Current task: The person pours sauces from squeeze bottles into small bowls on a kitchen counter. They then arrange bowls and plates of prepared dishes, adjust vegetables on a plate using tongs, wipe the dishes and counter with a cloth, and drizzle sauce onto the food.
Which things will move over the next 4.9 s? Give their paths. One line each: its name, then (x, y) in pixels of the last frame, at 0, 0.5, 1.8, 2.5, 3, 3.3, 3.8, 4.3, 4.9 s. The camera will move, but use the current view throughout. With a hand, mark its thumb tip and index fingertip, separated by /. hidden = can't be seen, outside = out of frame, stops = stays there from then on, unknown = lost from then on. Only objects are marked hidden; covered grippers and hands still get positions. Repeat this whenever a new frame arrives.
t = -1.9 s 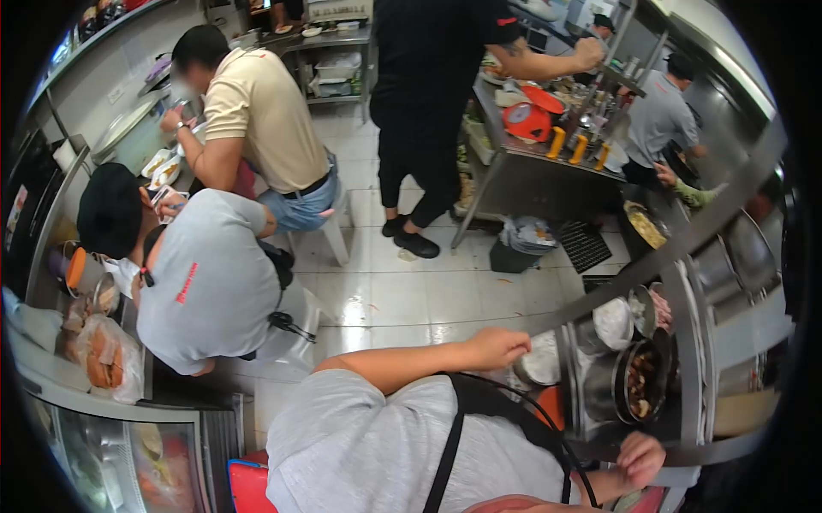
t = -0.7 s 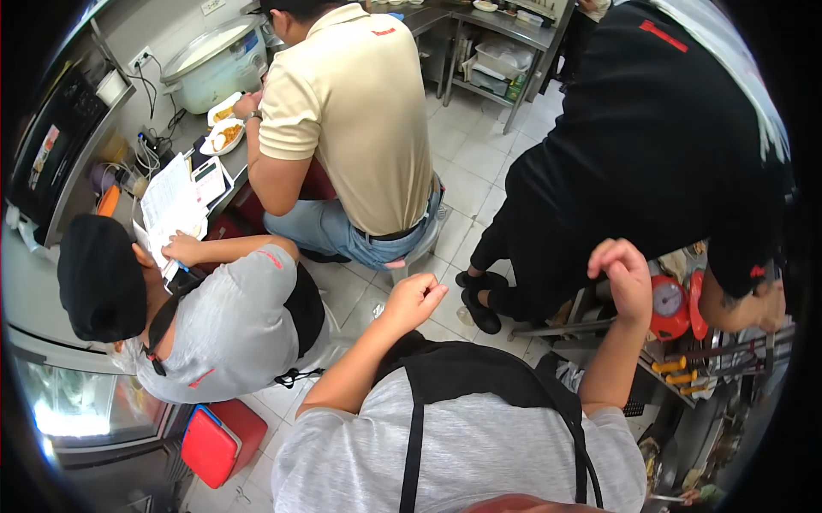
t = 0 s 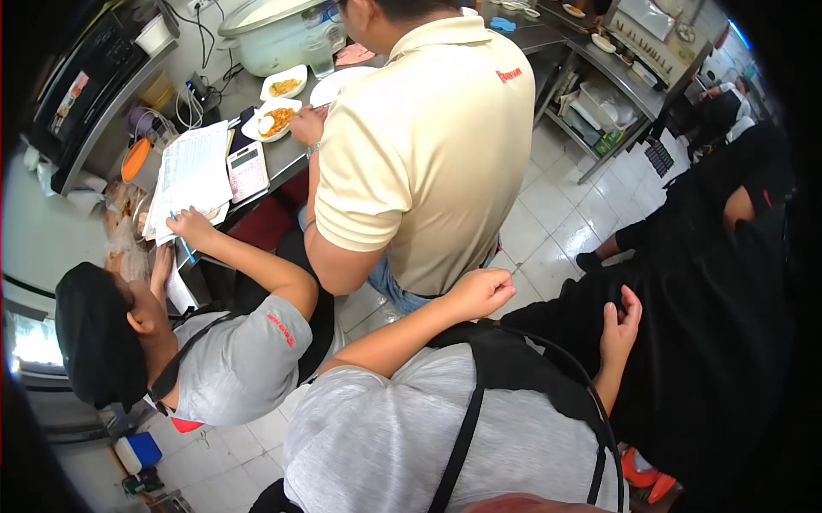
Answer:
left hand: (511, 291)/(500, 291) (518, 269)/(513, 269) (532, 205)/(532, 210) (578, 151)/(567, 151) (562, 58)/(555, 51) (555, 49)/(549, 37) (552, 40)/(551, 34) stops
right hand: (610, 305)/(623, 290) (611, 320)/(621, 305) (577, 277)/(577, 280) (609, 200)/(608, 204) (613, 117)/(615, 117) (615, 74)/(624, 77) (581, 28)/(580, 27) (584, 32)/(584, 33) (586, 16)/(585, 15)

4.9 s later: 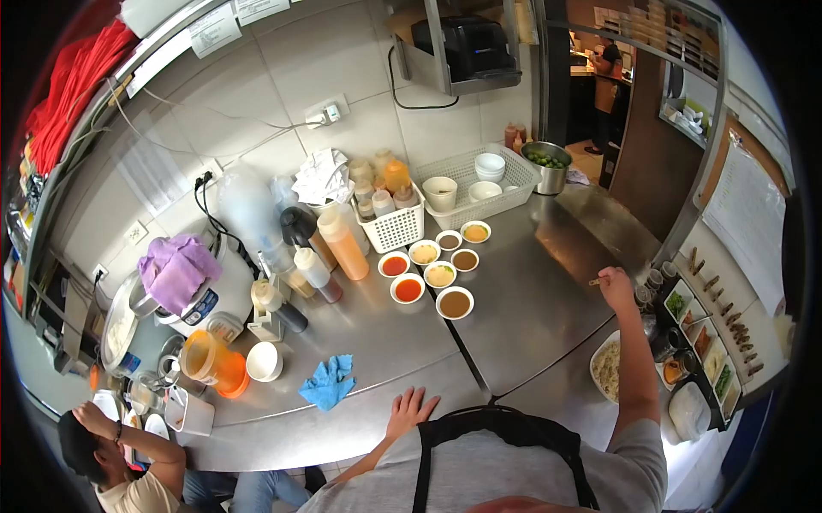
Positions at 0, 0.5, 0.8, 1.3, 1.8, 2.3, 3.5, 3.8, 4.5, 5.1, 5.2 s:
wooden clothespin: (596, 281) (638, 264) (674, 275) hidden hidden hidden hidden hidden hidden hidden hidden
white bowl of red sauce: (407, 290) (407, 290) (407, 290) (407, 290) (407, 290) (409, 289) (471, 281) (478, 283) stops
white bowl of brown sauce: (453, 304) (453, 304) (453, 304) (453, 304) (453, 304) (451, 302) (493, 258) stops
left hand: (435, 418)/(437, 396) (435, 418)/(434, 398) (429, 408)/(433, 397) (427, 409)/(431, 401) (409, 338)/(393, 319) (417, 304)/(392, 274) (480, 293)/(458, 259) (486, 295)/(468, 261) (489, 293)/(469, 260) (416, 302)/(397, 286) (413, 303)/(394, 288)
right hand: (605, 279)/(604, 273) (651, 269)/(650, 261) (681, 281)/(682, 276) (710, 274)/(710, 276) (648, 228)/(653, 217) (449, 317)/(451, 281) (491, 271)/(493, 243) (490, 271)/(492, 242) (489, 266)/(491, 238) (509, 183)/(509, 185) (507, 183)/(509, 186)

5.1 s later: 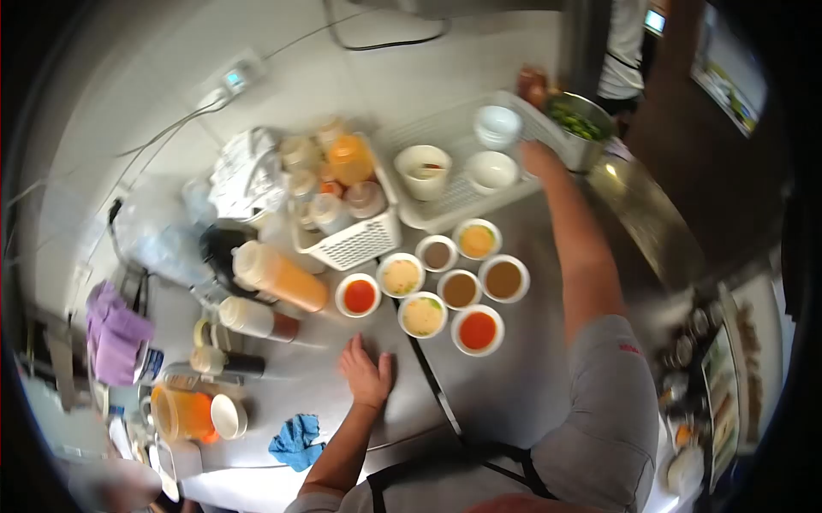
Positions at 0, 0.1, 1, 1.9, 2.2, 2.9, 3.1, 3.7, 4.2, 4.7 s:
small white sauce bowl: hidden hidden (490, 331) (437, 357) stops
small white sauce bowl: hidden hidden (494, 326) (472, 383) (457, 395) stops
squeeze bottle of dark brown sauce: (365, 200) (365, 200) (365, 200) (365, 200) (365, 200) (365, 200) (365, 200) (364, 195) (344, 259) (440, 415)
left hand: (389, 357)/(361, 337) (386, 356)/(358, 337) (382, 362)/(368, 347) (426, 356)/(421, 345) (443, 384)/(417, 356) (423, 375)/(410, 355) (374, 302)/(353, 279) (384, 207)/(345, 170) (357, 262)/(262, 187) (448, 447)/(390, 389)
right hand: (526, 154)/(526, 155) (523, 153)/(526, 156) (497, 313)/(499, 297) (483, 372)/(488, 364) (456, 419)/(464, 386) (463, 416)/(458, 395) (467, 416)/(460, 392) (466, 412)/(464, 391) (462, 399)/(492, 363) (423, 462)/(447, 406)

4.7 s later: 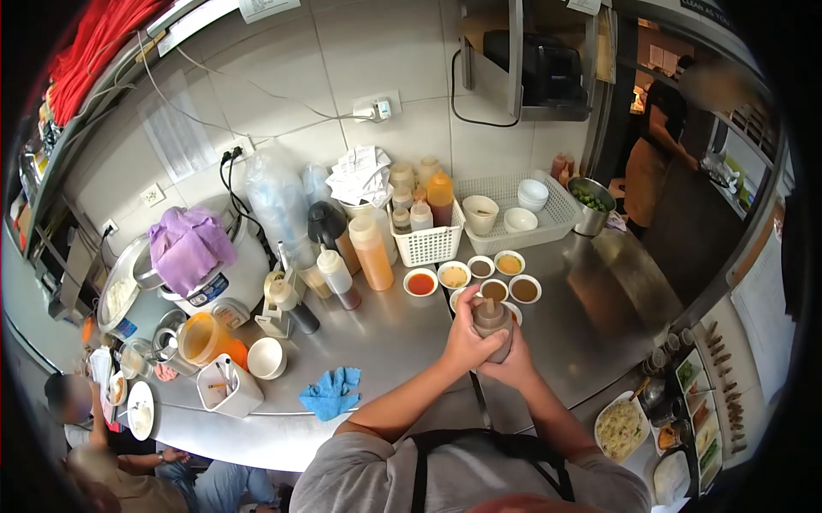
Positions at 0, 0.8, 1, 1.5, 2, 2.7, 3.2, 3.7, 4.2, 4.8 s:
squeeze bottle of dark brown sauce: (492, 328) (515, 332) (521, 335) (520, 325) (518, 327) (496, 268) (447, 209) (445, 216) stops
large squeeze bottle of tan sauce: (429, 169) (429, 169) (429, 169) (429, 169) (429, 169) (429, 169) (429, 169) (428, 166) (449, 184) (426, 391)
left hand: (503, 333)/(476, 286) (422, 343)/(410, 328) (422, 344)/(412, 329) (422, 344)/(415, 331) (422, 343)/(418, 333) (506, 262)/(489, 236) (457, 206)/(440, 189) (440, 166)/(422, 162) (416, 184)/(398, 175) (435, 386)/(411, 338)
right hand: (477, 362)/(500, 315) (529, 350)/(523, 316) (527, 342)/(514, 318) (519, 327)/(512, 314) (519, 330)/(511, 316) (505, 306)/(531, 263) (523, 345)/(536, 321) (526, 342)/(534, 325) (540, 328)/(544, 321) (504, 351)/(467, 371)

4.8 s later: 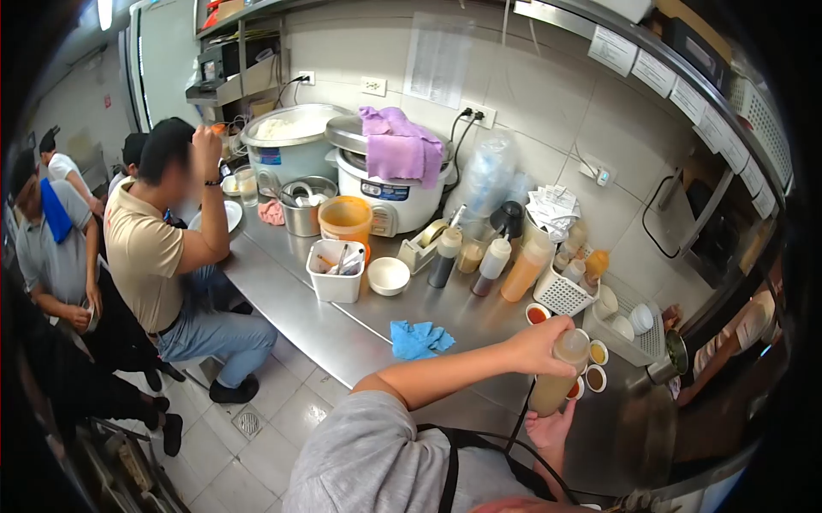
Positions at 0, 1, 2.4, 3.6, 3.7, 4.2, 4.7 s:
large squeeze bottle of tan sauce: (557, 373) (698, 391) (592, 388) (591, 384) (592, 384) stops
left hand: (569, 372)/(574, 332) (446, 372)/(448, 354) (450, 370)/(453, 364) stops
right hand: (578, 398)/(546, 394) (708, 409)/(717, 392) (590, 386)/(614, 381) (587, 382)/(613, 376) (587, 382)/(613, 377) (595, 383)/(620, 379) (600, 386)/(632, 382)

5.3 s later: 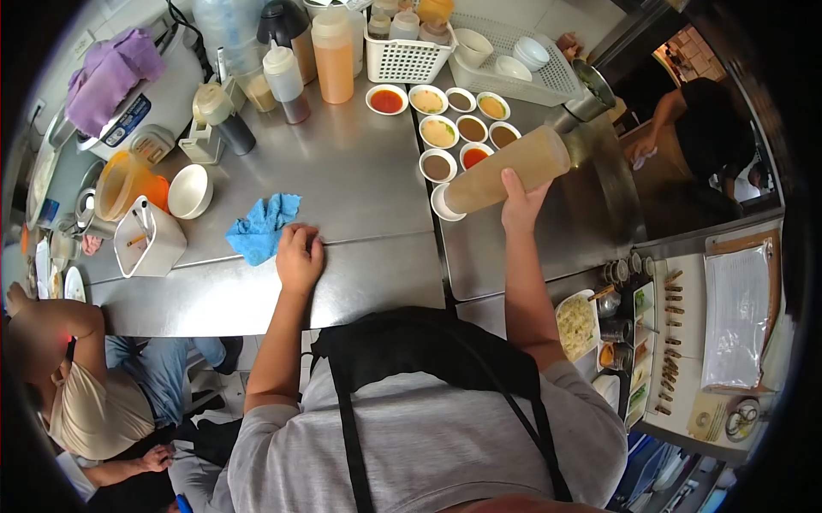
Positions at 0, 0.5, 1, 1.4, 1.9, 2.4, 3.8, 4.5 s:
large squeeze bottle of tan sauce: (506, 172) (513, 169) (503, 161) (497, 161) (504, 164) (524, 180) (156, 256) (164, 251)
blue cloth: (262, 228) (262, 228) (262, 228) (262, 228) (262, 228) (262, 228) (256, 236) (269, 189)
left hand: (315, 239)/(313, 234) (315, 239)/(313, 234) (317, 240)/(313, 235) (314, 239)/(311, 234) (316, 239)/(314, 234) (317, 240)/(313, 235) (176, 269)/(145, 244) (183, 301)/(143, 298)
right hand: (507, 170)/(538, 153) (513, 164)/(545, 151) (494, 160)/(527, 138) (491, 161)/(526, 141) (499, 161)/(533, 143) (549, 174)/(558, 169) (256, 251)/(250, 221) (275, 198)/(278, 175)

